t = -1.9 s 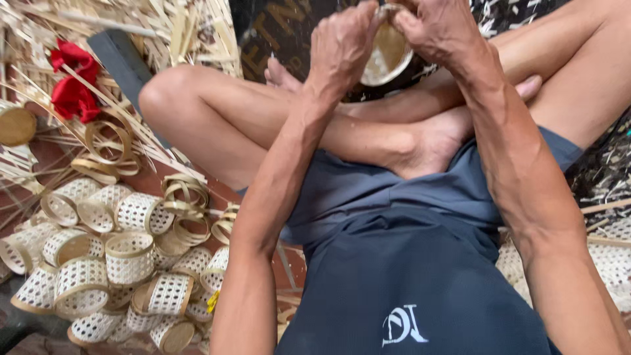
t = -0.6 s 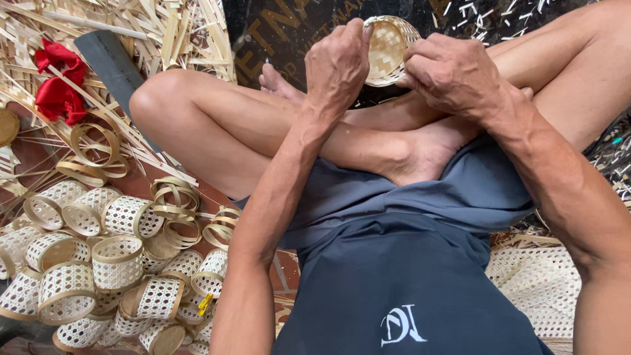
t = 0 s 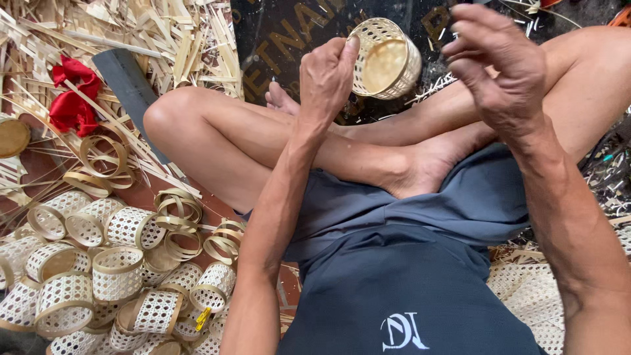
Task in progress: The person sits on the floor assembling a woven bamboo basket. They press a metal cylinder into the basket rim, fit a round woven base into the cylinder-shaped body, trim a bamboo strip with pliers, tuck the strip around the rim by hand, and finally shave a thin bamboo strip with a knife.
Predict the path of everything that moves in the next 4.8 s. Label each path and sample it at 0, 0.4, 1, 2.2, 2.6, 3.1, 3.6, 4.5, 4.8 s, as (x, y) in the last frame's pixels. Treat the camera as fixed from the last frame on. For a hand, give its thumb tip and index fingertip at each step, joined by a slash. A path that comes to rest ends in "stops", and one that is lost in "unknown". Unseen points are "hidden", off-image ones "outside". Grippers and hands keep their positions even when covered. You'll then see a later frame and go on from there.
small woven bamboo basket: (383, 59) (381, 50) (392, 47) (389, 58) stops
thin curved bamboo strip: hidden hidden hidden hidden (333, 43) outside hidden hidden hidden
left hand: (358, 38)/(349, 59) (350, 36)/(354, 50) (363, 51)/(362, 49) (337, 32)/(340, 22) outside (288, 0)/outside (324, 24)/(336, 12) (305, 4)/outside (234, 49)/(252, 38)
right hand: (442, 68)/(442, 44) (418, 65)/(422, 50) (418, 54)/(419, 43) outside (450, 88)/(445, 87) outside outside (402, 107)/(391, 113) (458, 68)/(432, 70)

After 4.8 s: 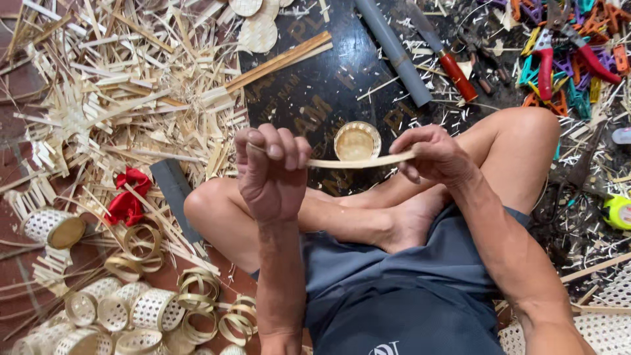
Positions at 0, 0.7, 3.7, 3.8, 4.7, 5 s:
thin curved bamboo strip: (347, 164) (412, 137) hidden hidden (375, 158) (370, 150)
left hand: (251, 152)/(261, 145) (282, 152)/(296, 140) (359, 178)/(360, 174) (365, 180)/(364, 176) (355, 215)/(360, 203) (356, 214)/(364, 201)
right hand: (410, 148)/(395, 151) (538, 105)/(509, 113) unknown

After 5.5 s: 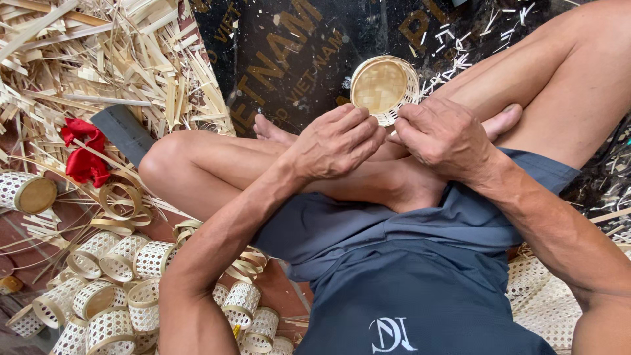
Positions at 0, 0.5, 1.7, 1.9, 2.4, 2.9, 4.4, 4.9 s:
small woven bamboo basket: (385, 90) (388, 88) (383, 95) (380, 95) (376, 89) (377, 79) stops
thin curved bamboo strip: (379, 57) (384, 59) (386, 58) (383, 61) (377, 69) (378, 84) (377, 93) (375, 97)
left hand: (368, 150)/(381, 128) (378, 124)/(375, 121) (366, 134)/(374, 120) (367, 135)/(373, 122) (364, 143)/(372, 121) (362, 154)/(373, 121) (367, 137)/(366, 125) (367, 138)/(366, 126)
right hand: (401, 141)/(406, 123) (408, 141)/(404, 126) (391, 115)/(395, 116) (402, 120)/(398, 116) (404, 131)/(399, 123) (401, 138)/(395, 128) (402, 124)/(407, 124) (403, 129)/(409, 131)

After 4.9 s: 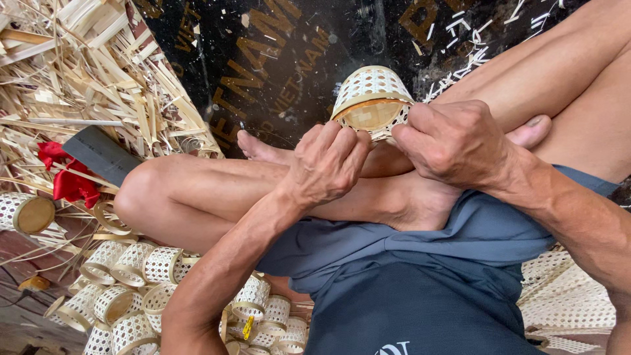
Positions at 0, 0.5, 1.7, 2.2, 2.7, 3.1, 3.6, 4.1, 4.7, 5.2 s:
small woven bamboo basket: (373, 104) (380, 98) (373, 105) (375, 109) (373, 150) (385, 152) (403, 123) (409, 122) (378, 121) (378, 115)
thin curved bamboo strip: (372, 98) (378, 85) (368, 70) (372, 78) (385, 177) (400, 187) (404, 151) (408, 116) (389, 124) (385, 135)
left hand: (364, 147)/(362, 134) (366, 155)/(367, 140) (369, 160)/(370, 141) (357, 98)/(357, 79) (371, 189)/(359, 177) (384, 191)/(377, 186) (399, 135)/(395, 128) (385, 129)/(371, 123) (356, 116)/(355, 119) (370, 115)/(368, 115)
right hand: (406, 135)/(413, 139) (403, 146)/(408, 137) (425, 113)/(412, 90) (403, 83)/(413, 90) (410, 174)/(408, 157) (420, 190)/(422, 182) (417, 140)/(424, 136) (420, 105)/(443, 102) (403, 122)/(416, 118) (389, 120)/(398, 116)

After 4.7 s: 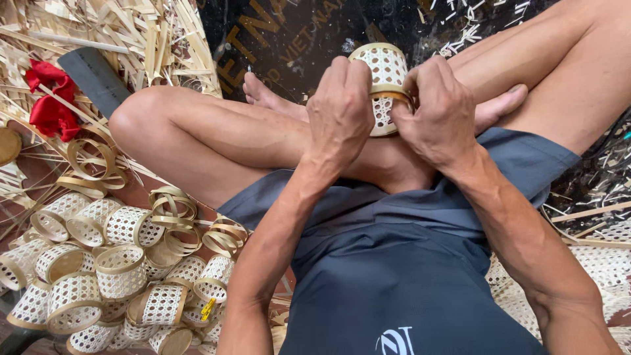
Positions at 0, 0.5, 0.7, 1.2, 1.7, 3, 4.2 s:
small woven bamboo basket: (380, 87) (380, 82) (381, 85) (380, 81) (386, 75) (382, 81) (379, 87)
thin curved bamboo strip: (388, 91) (384, 102) (386, 96) (375, 47) (384, 40) (387, 53) (379, 65)
left hand: (360, 80)/(360, 80) (372, 84)/(371, 80) (371, 78)/(371, 73) (367, 68)/(363, 47) (365, 57)/(371, 41) (361, 81)/(386, 41) (351, 92)/(351, 67)
right hand: (401, 93)/(414, 85) (388, 89)/(398, 82) (388, 87)/(399, 73) (381, 60)/(399, 45) (400, 41)/(409, 40) (411, 55)/(408, 48) (410, 74)/(402, 63)

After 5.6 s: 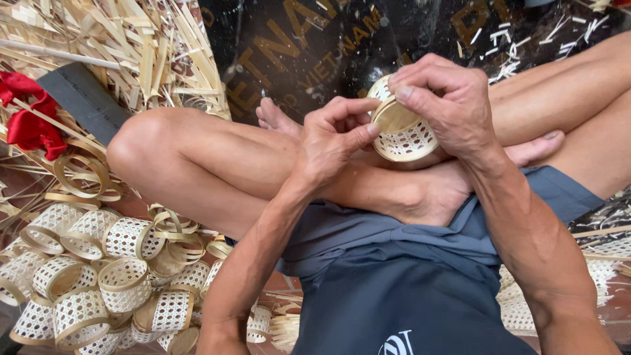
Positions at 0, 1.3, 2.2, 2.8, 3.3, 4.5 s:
small woven bamboo basket: (404, 120) (407, 81) (397, 98) (390, 95) (398, 100) (384, 61)
thin curved bamboo strip: (386, 104) (410, 51) (397, 66) (396, 68) (404, 74) (387, 23)
left hand: (379, 124)/(380, 103) (378, 120)/(371, 78) (368, 105)/(369, 94) (364, 104)/(363, 94) (366, 100)/(369, 94) outside
right hand: (400, 92)/(397, 88) (446, 109)/(454, 69) (432, 86)/(429, 83) outside unknown

